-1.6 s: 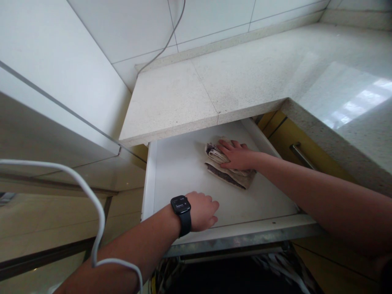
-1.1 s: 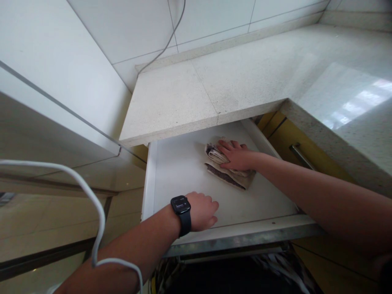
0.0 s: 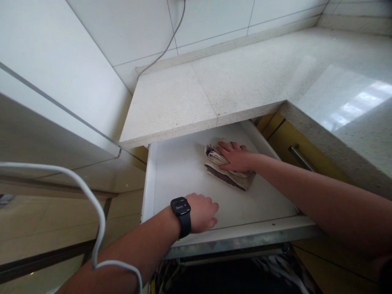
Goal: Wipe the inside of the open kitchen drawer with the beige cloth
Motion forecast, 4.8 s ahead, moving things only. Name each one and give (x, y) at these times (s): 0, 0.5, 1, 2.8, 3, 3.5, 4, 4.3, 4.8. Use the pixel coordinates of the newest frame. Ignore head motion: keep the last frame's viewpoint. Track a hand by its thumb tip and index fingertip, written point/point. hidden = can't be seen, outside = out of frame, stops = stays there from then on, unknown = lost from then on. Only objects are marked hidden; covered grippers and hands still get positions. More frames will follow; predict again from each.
left hand: (217, 221)/(212, 214) (217, 221)/(212, 214) (217, 221)/(213, 214) (238, 213)/(233, 206) (232, 216)/(226, 208) (230, 215)/(230, 210) (289, 235)/(268, 214) (292, 242)/(278, 214) (281, 247)/(278, 214)

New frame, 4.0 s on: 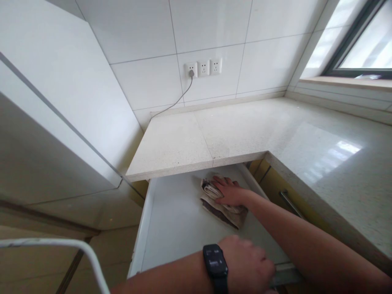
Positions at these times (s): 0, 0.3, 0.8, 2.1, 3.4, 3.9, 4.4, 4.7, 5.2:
beige cloth with brown stripes: (223, 205) (223, 204) (223, 206) (226, 199) (210, 204) (205, 205) (223, 189) (212, 197) (214, 198)
left hand: outside/(261, 269) outside/(273, 270) outside/(273, 270) outside/(273, 269) (250, 272)/(257, 247) unknown
right hand: (217, 202)/(211, 182) (217, 203)/(211, 182) (217, 203)/(211, 182) (220, 194)/(214, 178) (207, 208)/(194, 192) (202, 213)/(191, 193) (219, 182)/(218, 170) (208, 199)/(198, 184) (211, 196)/(202, 183)

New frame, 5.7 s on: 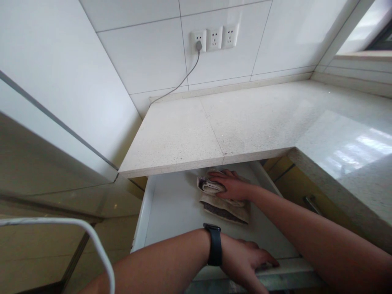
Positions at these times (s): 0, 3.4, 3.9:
beige cloth with brown stripes: (223, 198) (221, 207) (225, 220)
left hand: outside/(278, 264) outside (241, 222)/(245, 225)
right hand: (219, 197)/(209, 181) (215, 207)/(204, 186) (216, 190)/(205, 185)

